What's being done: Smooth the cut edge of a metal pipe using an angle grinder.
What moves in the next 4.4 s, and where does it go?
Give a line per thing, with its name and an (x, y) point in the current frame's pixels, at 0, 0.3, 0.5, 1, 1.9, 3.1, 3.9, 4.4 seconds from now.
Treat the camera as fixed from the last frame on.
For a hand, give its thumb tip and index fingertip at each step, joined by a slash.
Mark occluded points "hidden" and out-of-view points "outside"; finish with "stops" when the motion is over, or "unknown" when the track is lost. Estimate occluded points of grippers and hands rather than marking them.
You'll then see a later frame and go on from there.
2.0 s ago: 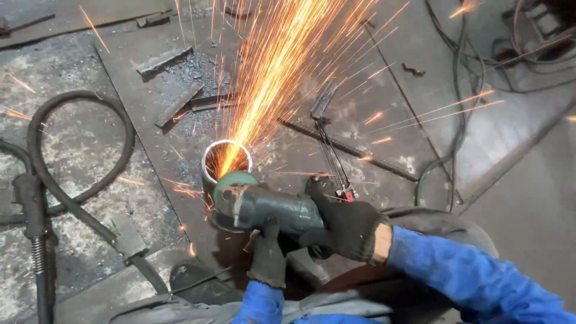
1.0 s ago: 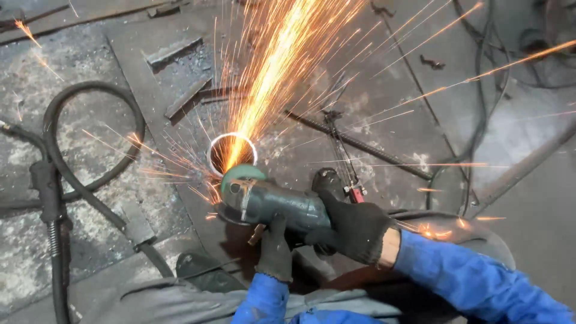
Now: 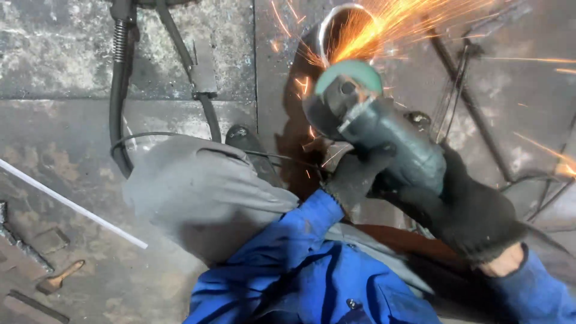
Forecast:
angle grinder with green disc: (380, 131) (372, 127) (369, 124) (373, 132) (382, 137) (366, 135) stops
left hand: (390, 153)/(389, 152) (385, 151)/(387, 149) (385, 148)/(385, 148) (389, 156)/(385, 157) (396, 165)/(390, 166) (378, 161)/(379, 162) (371, 155)/(369, 152) (372, 158)/(371, 155)
right hand: (403, 201)/(444, 149) (400, 198)/(436, 146) (400, 193)/(432, 143) (412, 202)/(443, 146) (408, 206)/(443, 157) (395, 205)/(438, 147) (391, 201)/(432, 140) (391, 200)/(429, 139)

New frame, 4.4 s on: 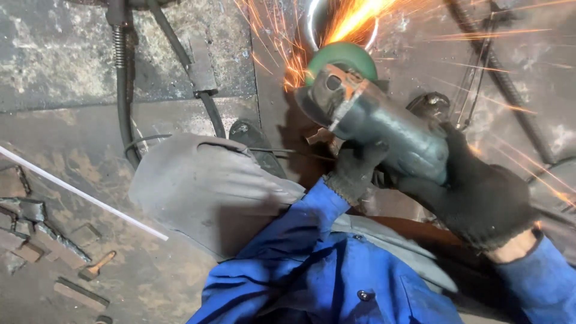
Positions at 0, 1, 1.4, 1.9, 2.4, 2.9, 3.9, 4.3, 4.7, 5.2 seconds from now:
angle grinder with green disc: (373, 118) (383, 128) (387, 133) (389, 130) (383, 127) (386, 129) (375, 118) (374, 116) (396, 128) (392, 129)
left hand: (382, 147)/(381, 144) (395, 162)/(392, 155) (399, 166)/(388, 142) (402, 165)/(395, 148) (394, 163)/(378, 129) (398, 162)/(396, 145) (387, 146)/(386, 135) (389, 145)/(387, 139) (413, 161)/(407, 157) (404, 163)/(399, 141)
right hand: (402, 191)/(443, 124) (412, 195)/(456, 134) (412, 200)/(453, 145) (412, 203)/(457, 143) (412, 201)/(456, 138) (404, 197)/(449, 134) (403, 195)/(448, 132) (404, 192)/(450, 128) (429, 200)/(460, 141) (419, 203)/(460, 142)

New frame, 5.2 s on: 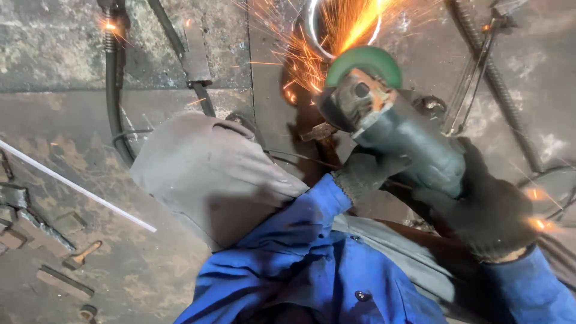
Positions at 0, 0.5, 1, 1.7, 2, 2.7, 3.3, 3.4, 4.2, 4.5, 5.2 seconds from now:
angle grinder with green disc: (395, 128) (397, 125) (395, 121) (405, 125) (403, 126) (403, 121) (405, 113) (408, 111) (421, 104) (426, 105) (425, 93)
left hand: (405, 162)/(399, 140) (405, 160)/(398, 136) (406, 155)/(398, 137) (418, 160)/(413, 146) (413, 162)/(405, 139) (416, 152)/(407, 146) (423, 138)/(416, 143) (429, 144)/(414, 151) (441, 159)/(428, 137) (444, 159)/(430, 136) (447, 141)/(439, 137)
right hand: (419, 202)/(462, 143) (415, 197)/(469, 139) (415, 195)/(467, 135) (427, 196)/(469, 142) (428, 198)/(470, 140) (424, 188)/(470, 132) (420, 180)/(457, 131) (428, 180)/(459, 138) (464, 168)/(446, 168) (471, 172)/(450, 173) (464, 171)/(444, 186)

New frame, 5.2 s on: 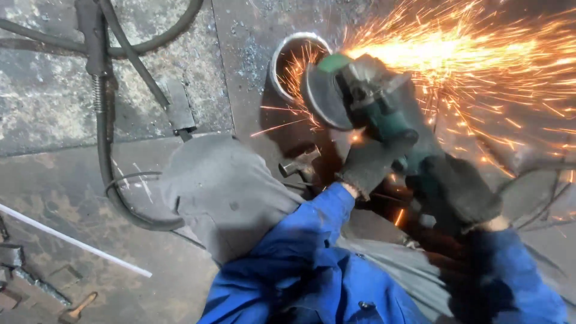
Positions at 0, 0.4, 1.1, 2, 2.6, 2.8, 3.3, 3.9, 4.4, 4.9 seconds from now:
angle grinder with green disc: (385, 106) (382, 101) (383, 117) (384, 116) (385, 111) (387, 107) (380, 127) (381, 126) (382, 123) (385, 118)
left hand: (410, 141)/(405, 140) (406, 133)/(400, 139) (408, 150)/(400, 135) (409, 149)/(403, 148) (411, 145)/(400, 150) (410, 134)/(400, 138) (404, 155)/(394, 152) (405, 156)/(393, 137) (403, 156)/(396, 149) (405, 147)/(393, 139)
right hand: (433, 165)/(420, 182) (431, 155)/(417, 171) (425, 177)/(410, 174) (424, 184)/(421, 192) (429, 173)/(420, 184) (428, 162)/(418, 175) (425, 183)/(406, 189) (426, 182)/(413, 187) (427, 182)/(409, 182) (428, 175)/(418, 185)

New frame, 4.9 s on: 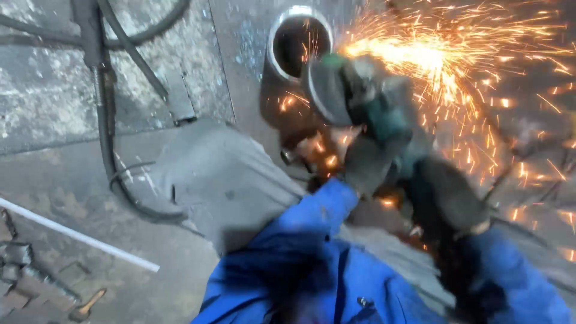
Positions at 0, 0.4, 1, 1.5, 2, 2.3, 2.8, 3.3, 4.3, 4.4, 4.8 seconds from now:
angle grinder with green disc: (383, 112) (377, 118) (384, 108) (374, 114) (372, 113) (378, 110) (378, 116) (374, 123) (376, 112) (372, 117) (371, 127)
left hand: (402, 141)/(391, 133) (402, 148)/(393, 138) (398, 160)/(391, 150) (408, 139)/(386, 135) (410, 134)/(387, 151) (407, 126)/(391, 139) (398, 146)/(389, 141) (391, 151)/(384, 134) (395, 140)/(387, 123) (392, 143)/(381, 128) (389, 151)/(382, 138)
right hand: (426, 168)/(416, 178) (422, 176)/(407, 186) (424, 169)/(408, 176) (404, 185)/(405, 188) (417, 171)/(404, 181) (418, 150)/(403, 163) (401, 189)/(405, 190) (411, 179)/(395, 173) (385, 188)/(410, 182) (392, 167)/(409, 160) (410, 179)/(398, 183)

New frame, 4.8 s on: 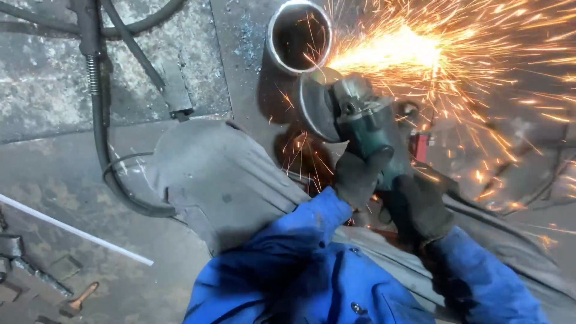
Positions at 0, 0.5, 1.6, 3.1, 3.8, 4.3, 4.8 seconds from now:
left hand: (385, 154)/(379, 140) (385, 150)/(373, 132) (390, 145)/(379, 126) (391, 150)/(381, 133) (393, 136)/(378, 145) (375, 153)/(365, 132) (387, 138)/(369, 137)
right hand: (405, 182)/(393, 185) (402, 179)/(389, 176) (399, 184)/(404, 169) (400, 183)/(389, 181) (403, 185)/(397, 189) (392, 179)/(392, 176) (395, 181)/(387, 191)

